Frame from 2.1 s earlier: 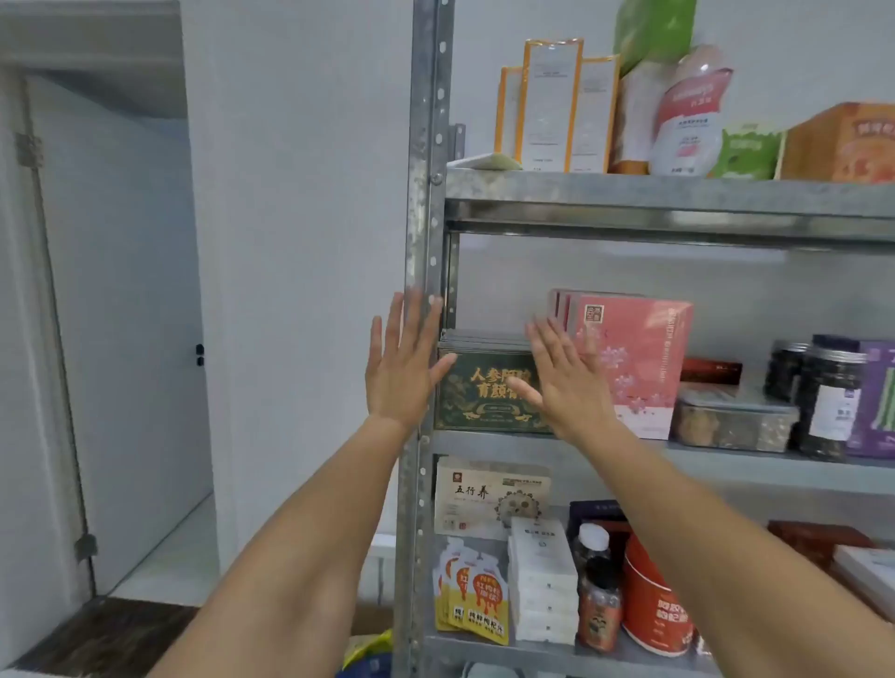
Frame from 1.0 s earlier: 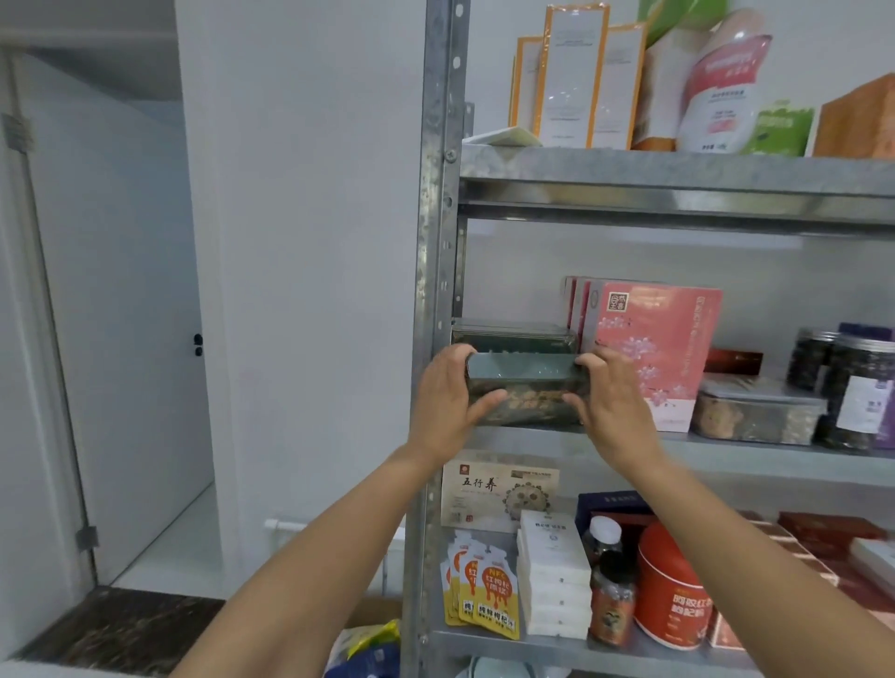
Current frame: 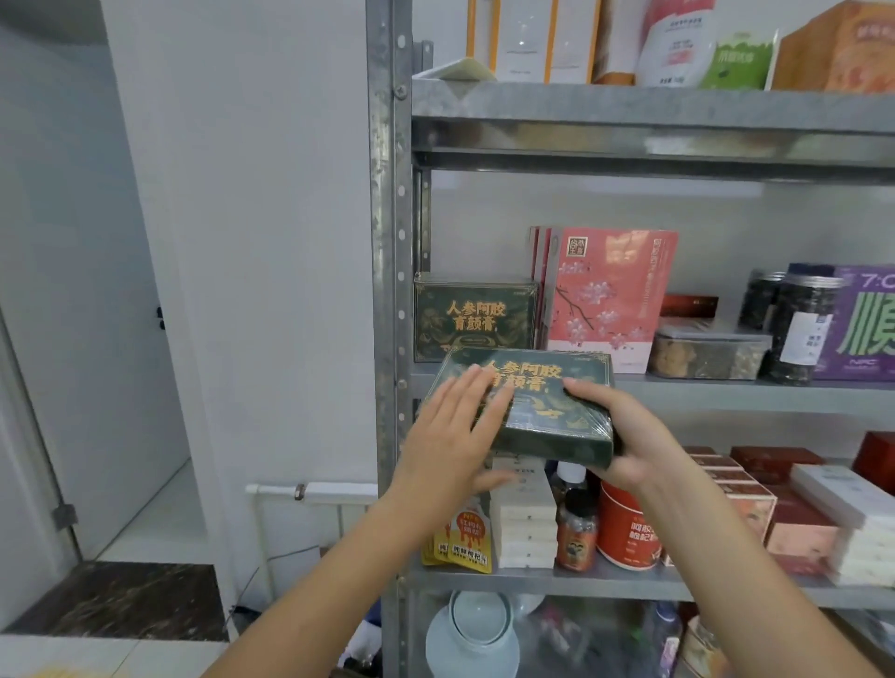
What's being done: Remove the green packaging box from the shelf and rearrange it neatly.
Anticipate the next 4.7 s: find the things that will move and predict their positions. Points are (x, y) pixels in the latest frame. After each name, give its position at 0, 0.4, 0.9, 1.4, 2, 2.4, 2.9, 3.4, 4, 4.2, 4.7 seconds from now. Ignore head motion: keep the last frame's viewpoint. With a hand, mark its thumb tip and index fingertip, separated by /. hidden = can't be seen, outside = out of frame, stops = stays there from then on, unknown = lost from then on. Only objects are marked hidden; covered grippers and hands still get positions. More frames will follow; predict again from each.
green box with gold lettering: (523, 403) (494, 363) (519, 435) (505, 417) (536, 408) (513, 390) (501, 342) (485, 341) (418, 344) (414, 348) (395, 351)
left hand: (506, 470)/(499, 391) (496, 425)/(472, 399) (443, 401)/(421, 367) (457, 379)/(444, 386) (527, 404)/(505, 379) (468, 388)/(467, 348) (445, 321)/(452, 278) (436, 328)/(434, 291) (406, 326)/(368, 321) (406, 329)/(368, 316) (385, 328)/(346, 320)
right hand: (552, 387)/(542, 391) (554, 412)/(526, 419) (571, 412)/(566, 399) (542, 460)/(533, 422) (471, 493)/(540, 405) (534, 393)/(561, 359) (515, 338)/(558, 321) (538, 268)/(532, 261) (538, 314)/(515, 287) (529, 319)/(525, 290) (479, 323)/(507, 301)

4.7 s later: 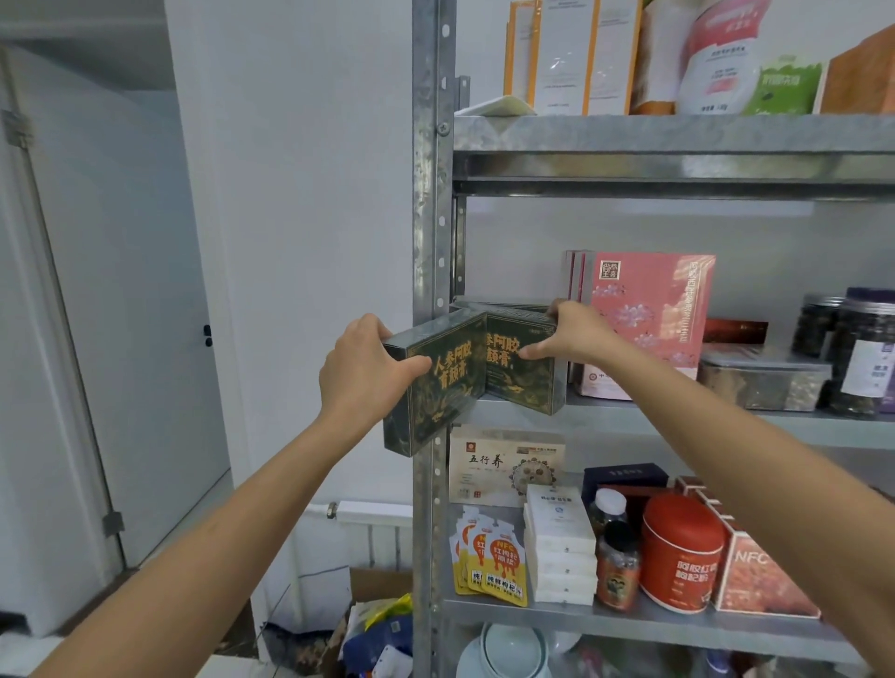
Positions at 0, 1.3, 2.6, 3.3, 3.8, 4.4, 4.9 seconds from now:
green box with gold lettering: (438, 379) (535, 350) (566, 338) (566, 338) (566, 338) hidden hidden
green box with gold lettering: (517, 358) (705, 417) (690, 380) (714, 436) (692, 441) (596, 362) (547, 352)
left hand: (426, 354)/(388, 346) (488, 342)/(494, 292) (592, 430)/(576, 392) (670, 454)/(564, 371) (592, 456)/(558, 392) (500, 364)/(489, 301) (479, 347)/(485, 291)
right hand: (516, 348)/(545, 326) (688, 430)/(685, 384) (691, 380)/(652, 358) (619, 364)/(643, 363) (601, 417)/(598, 328) (561, 366)/(568, 310) (535, 353)/(544, 321)

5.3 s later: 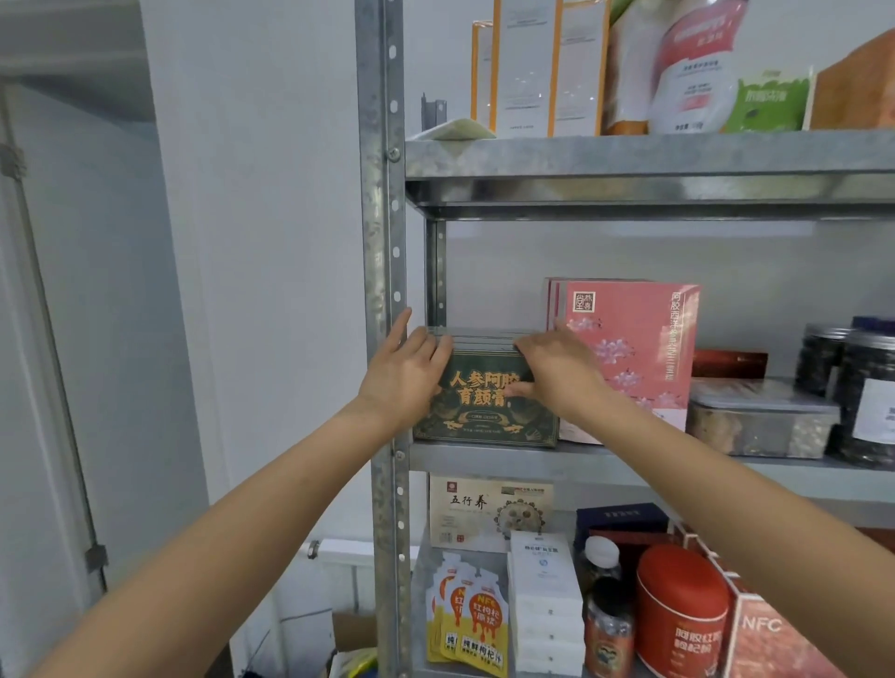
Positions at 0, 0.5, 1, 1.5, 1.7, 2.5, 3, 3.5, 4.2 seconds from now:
green box with gold lettering: hidden hidden (419, 375) (446, 356) (423, 377) (356, 423) (350, 443) (343, 429) (331, 425)
green box with gold lettering: (485, 393) (484, 394) (491, 403) (496, 406) (495, 410) (371, 524) (367, 534) (362, 519) (362, 521)
green box with gold lettering: hidden hidden (445, 339) (445, 339) (445, 339) (445, 339) (445, 339) (480, 377) (480, 404)
green box with gold lettering: hidden hidden hidden hidden hidden hidden hidden (419, 368) (429, 397)
left hand: (440, 384)/(446, 332) (456, 401)/(446, 326) (479, 417)/(405, 327) (475, 418)/(420, 371) (483, 412)/(417, 372) (390, 487)/(359, 443) (379, 506)/(360, 453) (379, 489)/(351, 436) (373, 486)/(349, 416)
right hand: (498, 390)/(516, 351) (503, 412)/(493, 329) (505, 412)/(476, 348) (512, 412)/(475, 351) (512, 410)/(461, 348) (449, 372)/(450, 313) (407, 363)/(436, 323) (451, 399)/(423, 343) (482, 411)/(425, 355)

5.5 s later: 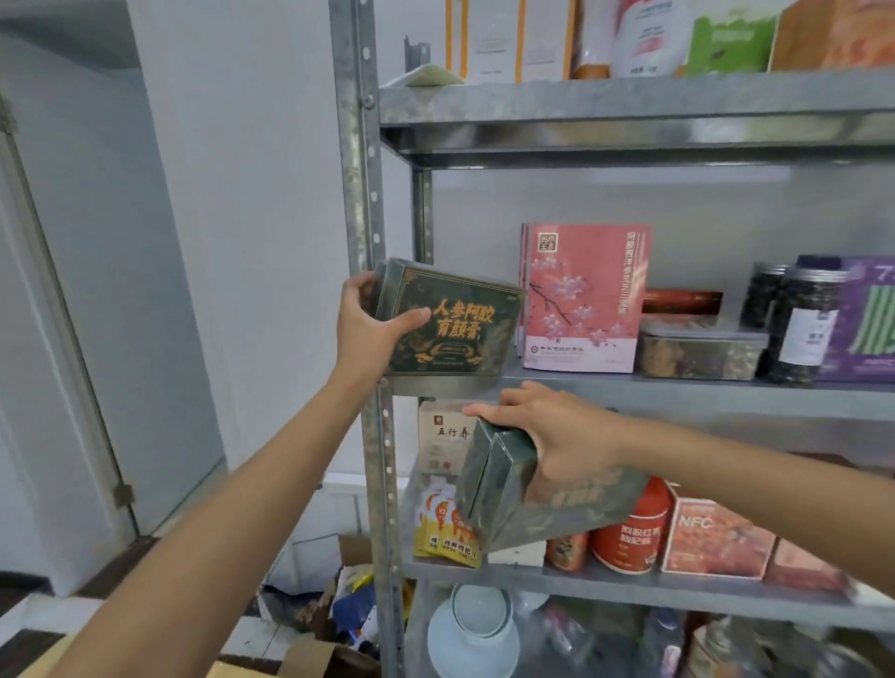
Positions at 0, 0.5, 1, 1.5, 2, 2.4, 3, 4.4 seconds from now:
green box with gold lettering: (566, 489) (628, 464) (631, 437) (629, 434) (634, 431) (565, 405) (478, 332) (528, 402)
green box with gold lettering: (474, 468) (540, 433) (547, 399) (545, 402) (548, 397) (482, 361) (473, 281) (460, 324)
left hand: (427, 311)/(381, 277) (441, 320)/(407, 266) (438, 333)/(427, 290) (452, 335)/(441, 264) (511, 341)/(486, 289) (523, 415)/(494, 349) (445, 349)/(424, 312) (471, 392)/(475, 401)
right hand: (519, 496)/(460, 397) (576, 465)/(534, 372) (579, 428)/(555, 345) (573, 427)/(547, 343) (578, 427)/(551, 338) (514, 392)/(502, 307) (518, 349)/(543, 323) (565, 395)/(556, 392)

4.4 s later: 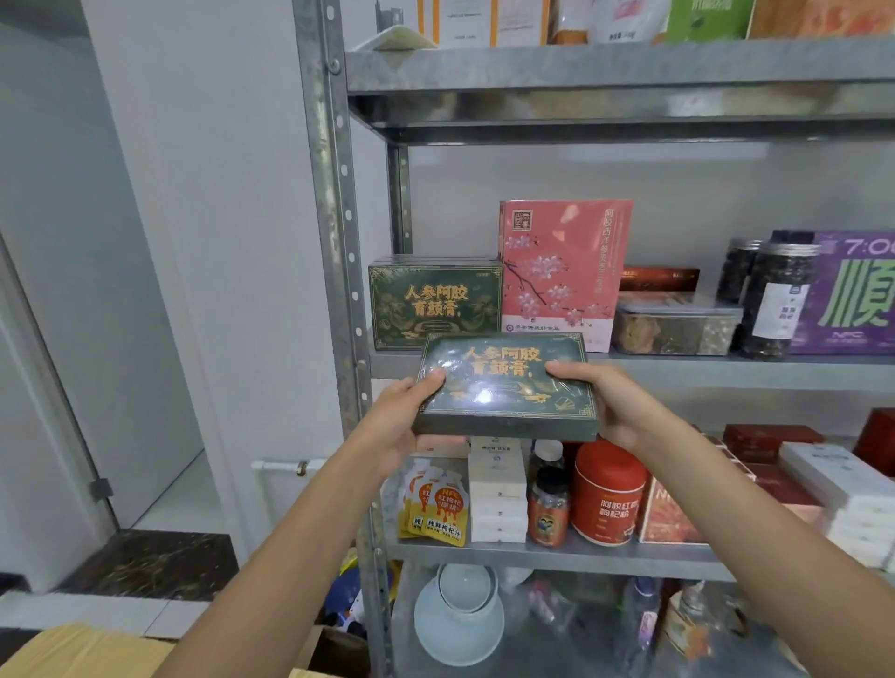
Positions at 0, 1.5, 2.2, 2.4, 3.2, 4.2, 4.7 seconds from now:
green box with gold lettering: (506, 383) (498, 430) (494, 439) (484, 444) (382, 416) (385, 357) (434, 311)
green box with gold lettering: (435, 303) (435, 303) (435, 303) (435, 303) (435, 303) (583, 307) (586, 409)
left hand: (447, 374)/(453, 383) (432, 387)/(439, 394) (487, 414)/(473, 400) (451, 425)/(442, 403) (339, 402)/(324, 382) (346, 348)/(329, 321) (399, 301)/(376, 239)
right hand: (542, 375)/(533, 372) (555, 421)/(557, 384) (463, 513)/(475, 427) (530, 439)/(562, 366) (460, 299)/(472, 242) (615, 313)/(642, 273) (621, 405)/(633, 364)

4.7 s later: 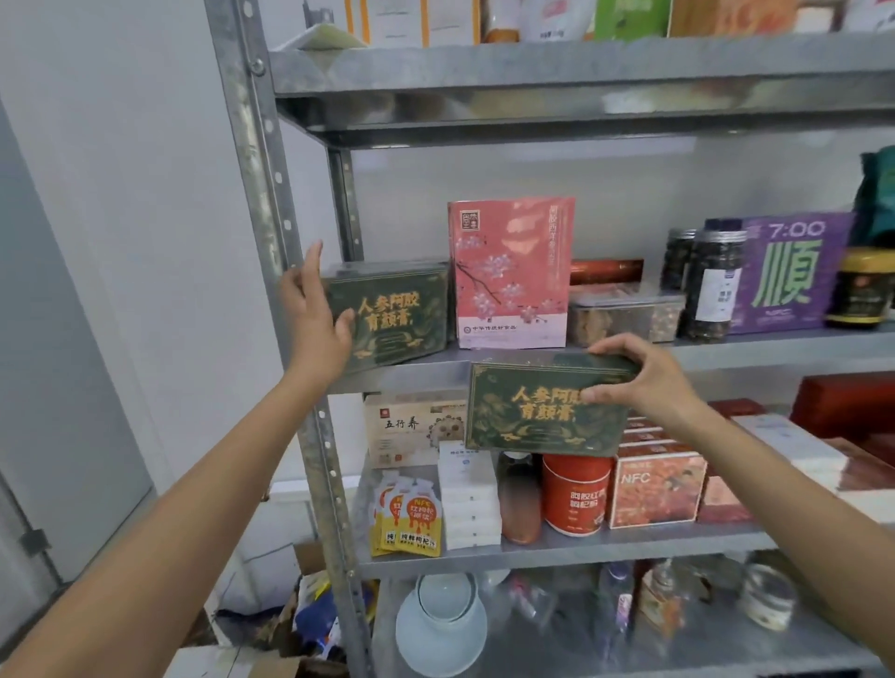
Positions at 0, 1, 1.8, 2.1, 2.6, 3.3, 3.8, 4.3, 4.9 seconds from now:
green box with gold lettering: (548, 405) (520, 415) (497, 441) (490, 408) (528, 441) (527, 421) (501, 414) (434, 331) (402, 323)
left hand: (349, 311)/(319, 248) (464, 387)/(454, 364) (520, 506)/(518, 426) (495, 423)/(472, 396) (472, 433)/(454, 408) (539, 424)/(524, 398) (452, 427)/(453, 396) (366, 331)/(351, 279) (366, 319)/(342, 268)
right hand: (581, 399)/(589, 356) (552, 414)/(560, 369) (534, 400)/(527, 418) (566, 397)/(545, 399) (593, 414)/(578, 401) (501, 473)/(515, 406) (540, 415)/(546, 355) (483, 340)/(502, 293) (442, 319)/(473, 288)

